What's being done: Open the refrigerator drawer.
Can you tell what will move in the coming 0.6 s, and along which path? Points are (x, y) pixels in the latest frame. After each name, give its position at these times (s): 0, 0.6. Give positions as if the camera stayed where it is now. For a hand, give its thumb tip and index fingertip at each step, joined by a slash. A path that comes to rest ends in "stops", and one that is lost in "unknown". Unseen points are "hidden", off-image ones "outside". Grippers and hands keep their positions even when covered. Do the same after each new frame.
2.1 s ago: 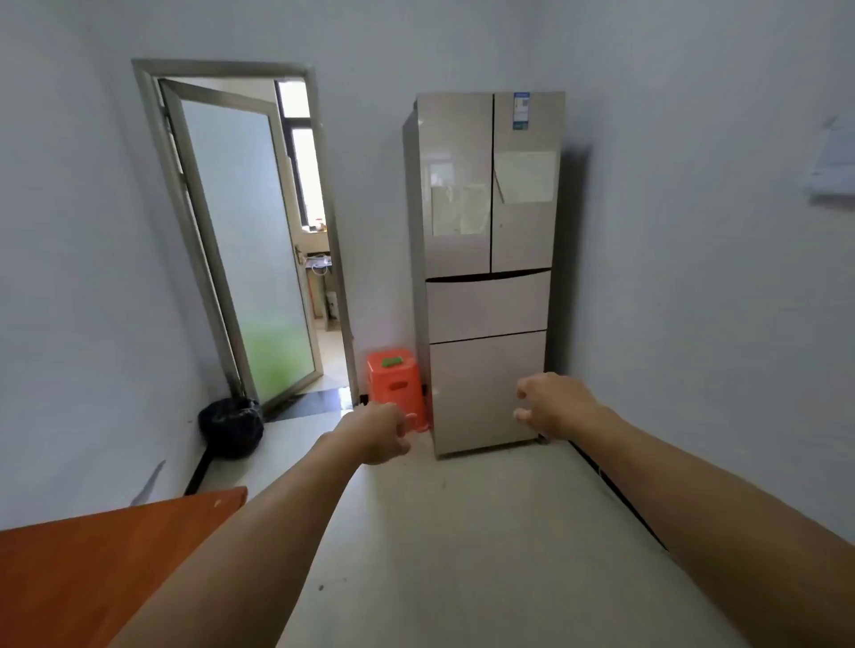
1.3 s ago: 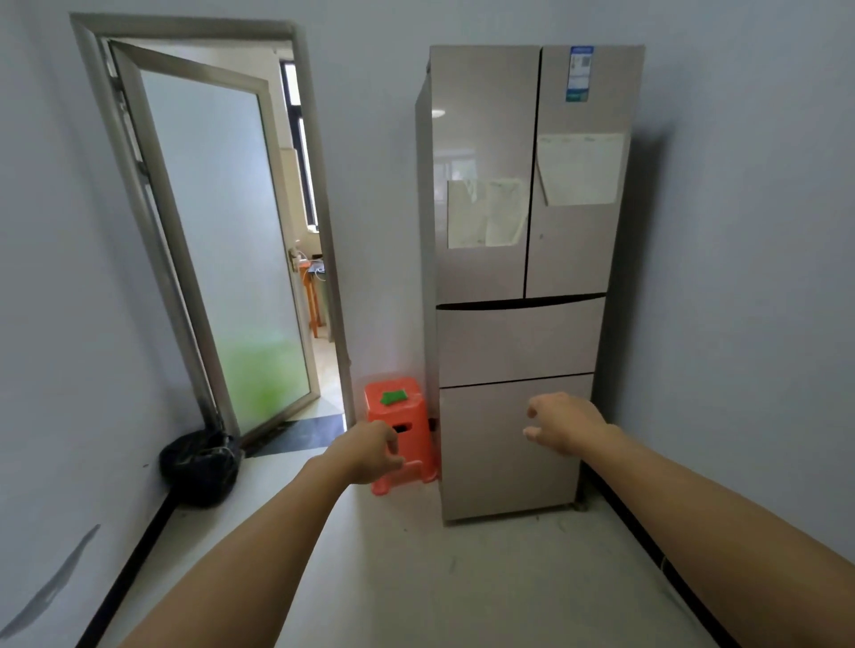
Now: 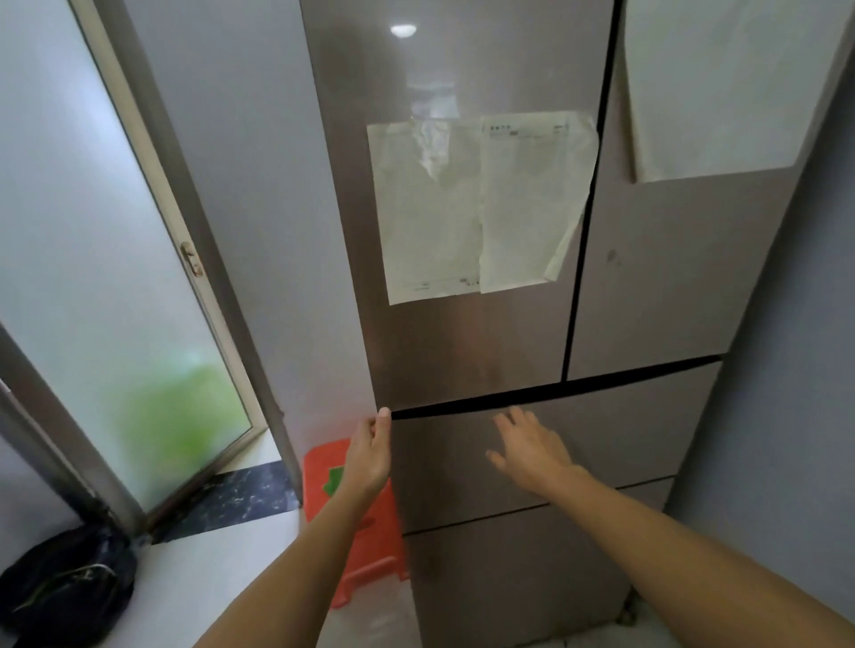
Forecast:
beige refrigerator compartment door with white lining: (550, 445) (571, 474)
left hand: (384, 408)/(387, 420) (388, 416)/(397, 438)

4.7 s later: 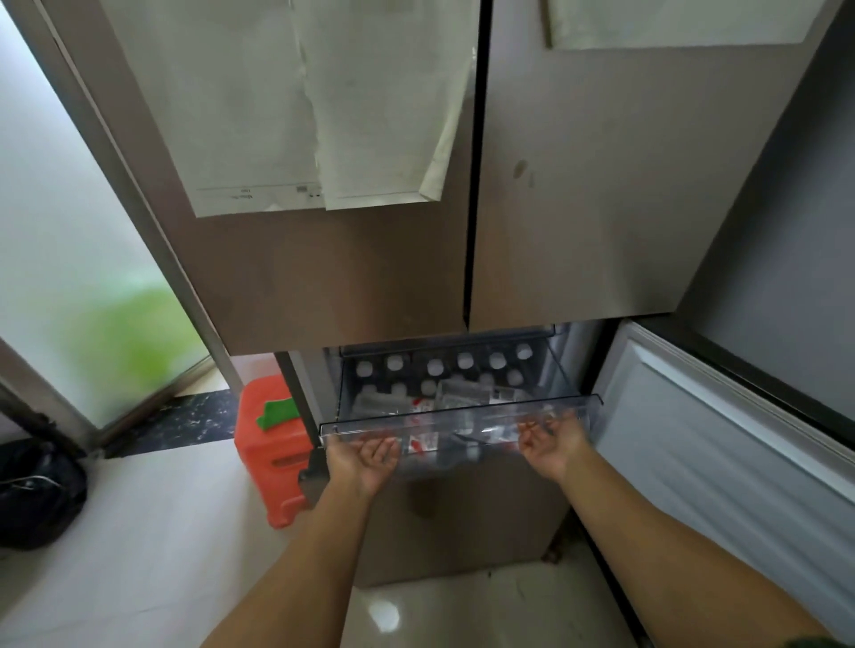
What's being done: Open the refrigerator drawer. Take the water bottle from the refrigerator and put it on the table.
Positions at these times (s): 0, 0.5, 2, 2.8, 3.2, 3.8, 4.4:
clear plastic refrigerator drawer: (458, 430) (471, 465) (474, 453) stops
clear water bottle with red and white label: (478, 398) (478, 398) (454, 389) (436, 407) (441, 418) (361, 410) outside
clear water bottle with red and white label: hidden hidden (507, 428) (510, 433) (502, 420) (497, 394) outside
left hand: (336, 430)/(371, 435) (335, 490)/(383, 491) (387, 421)/(393, 432) (388, 391)/(385, 405) (404, 381)/(395, 390) (352, 345)/(333, 355) outside
right hand: (556, 408)/(537, 417) (582, 459)/(552, 469) (449, 376)/(454, 381) (523, 447)/(530, 429) (502, 444)/(508, 432) (475, 344)/(493, 332) outside/(172, 586)

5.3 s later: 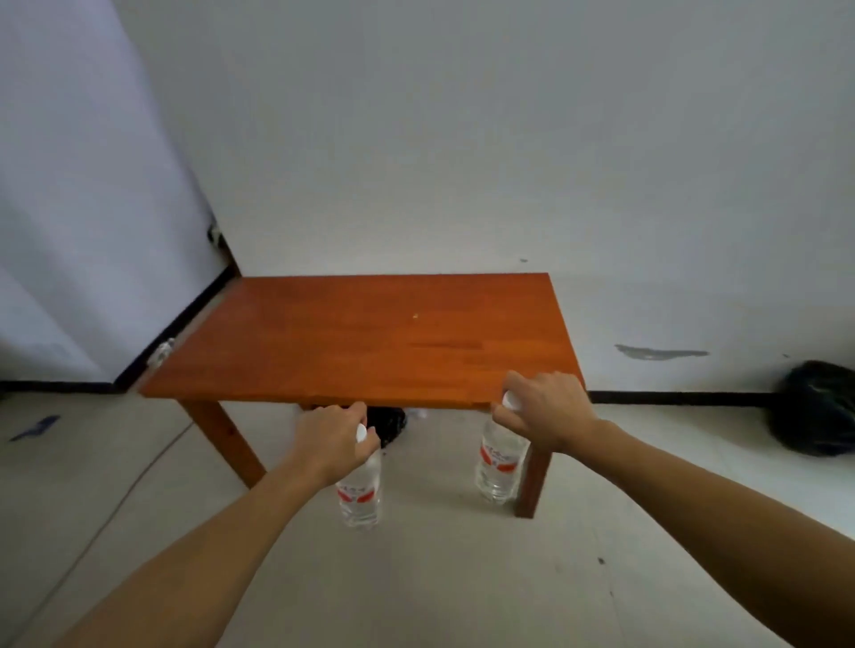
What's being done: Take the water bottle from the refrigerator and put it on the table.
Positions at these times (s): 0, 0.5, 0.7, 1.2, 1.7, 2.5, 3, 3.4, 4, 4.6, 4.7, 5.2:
clear water bottle with red and white label: (358, 484) (229, 417) (189, 416) (169, 337) (211, 288) (252, 259) (254, 266) (254, 266) hidden hidden hidden hidden
clear water bottle with red and white label: (501, 454) (325, 356) (288, 349) (250, 307) (261, 270) (267, 253) (269, 261) (269, 261) hidden hidden hidden hidden
left hand: (377, 423)/(356, 428) (220, 368)/(209, 374) (187, 362)/(174, 367) (171, 299)/(162, 300) (209, 259)/(202, 259) (247, 239)/(249, 234) (256, 224)/(260, 224) (323, 287)/(330, 288) (524, 437)/(537, 437) outside outside outside
right hand: (489, 398)/(511, 391) (304, 330)/(319, 320) (265, 318)/(280, 311) (236, 279)/(252, 277) (253, 247)/(266, 247) (259, 236)/(266, 232) (280, 244)/(292, 242) (339, 310)/(355, 310) (529, 519)/(561, 537) outside outside unknown

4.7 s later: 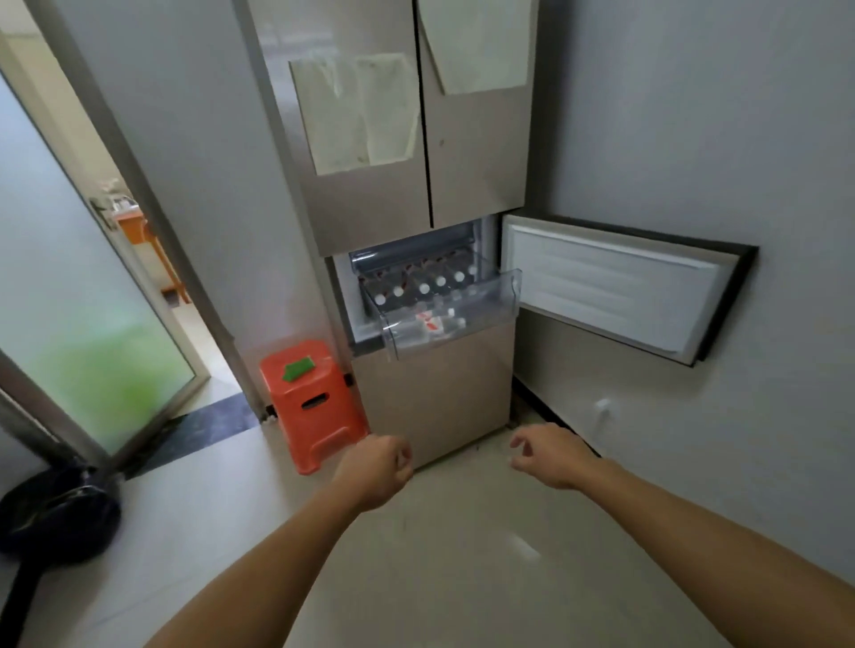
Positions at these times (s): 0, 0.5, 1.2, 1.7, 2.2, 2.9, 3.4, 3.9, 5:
clear water bottle with red and white label: (427, 318) (427, 318) (416, 303) (420, 290) (477, 252) (472, 257) (456, 219) (417, 334) hidden
clear water bottle with red and white label: hidden hidden (427, 326) (427, 326) (430, 338) (415, 303) (414, 251) (365, 400) hidden
left hand: (410, 460)/(409, 460) (393, 345)/(394, 347) (406, 303)/(403, 308) (406, 300)/(403, 305) (450, 316)/(452, 319) (435, 279)/(430, 279) (400, 233)/(389, 236) (327, 363)/(313, 377) unknown
right hand: (507, 460)/(510, 446) (452, 326)/(455, 321) (437, 293)/(443, 297) (432, 276)/(437, 285) (485, 242)/(495, 248) (468, 249)/(478, 247) (442, 211)/(449, 214) (371, 327)/(363, 321) unknown

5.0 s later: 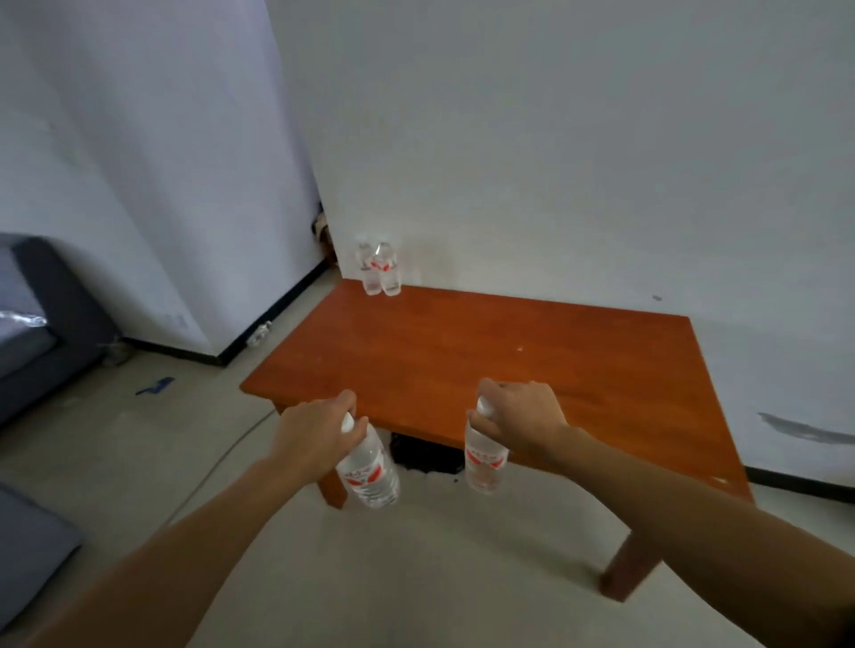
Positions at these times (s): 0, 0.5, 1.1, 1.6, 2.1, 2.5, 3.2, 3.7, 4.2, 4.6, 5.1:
clear water bottle with red and white label: (486, 450) (356, 348) (376, 268) (376, 235) (372, 230) (373, 229) hidden hidden hidden hidden hidden
clear water bottle with red and white label: (366, 466) (281, 364) (323, 288) (350, 255) (349, 249) (341, 239) hidden hidden hidden hidden hidden
left hand: (368, 414)/(351, 418) (296, 327)/(285, 328) (334, 270)/(328, 268) (361, 251)/(362, 250) (364, 247)/(365, 244) (385, 248)/(385, 250) (527, 502)/(533, 498) outside unknown
right hand: (465, 408)/(486, 401) (362, 330)/(378, 328) (386, 266)/(395, 266) (394, 241)/(402, 242) (390, 243)/(404, 237) (417, 264)/(433, 261) (546, 614)/(576, 646) unknown

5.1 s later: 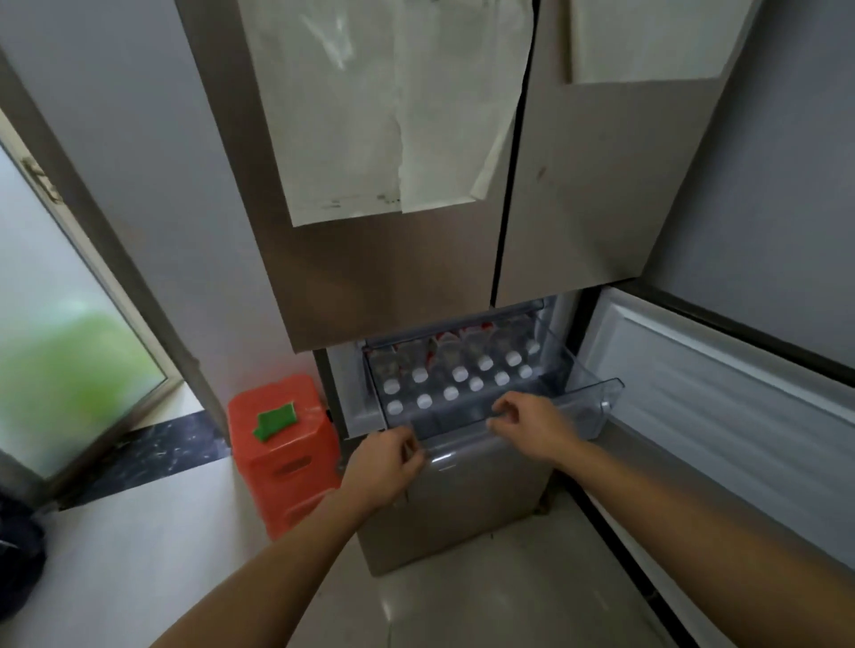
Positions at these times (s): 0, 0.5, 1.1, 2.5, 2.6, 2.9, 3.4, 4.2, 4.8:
clear water bottle with red and white label: (391, 395) (391, 395) (382, 394) (426, 395) (415, 404) (353, 421) outside hidden hidden
clear water bottle with red and white label: (448, 382) (453, 368) (445, 365) (507, 375) (510, 372) (471, 381) outside hidden hidden
left hand: (423, 451)/(416, 457) (408, 382)/(404, 382) (394, 373)/(395, 373) (427, 344)/(405, 351) (421, 350)/(398, 360) (338, 382)/(307, 398) outside unknown
right hand: (488, 421)/(493, 412) (439, 371)/(439, 376) (438, 363)/(436, 366) (492, 359)/(501, 358) (491, 353)/(503, 352) (453, 341)/(465, 342) outside unknown

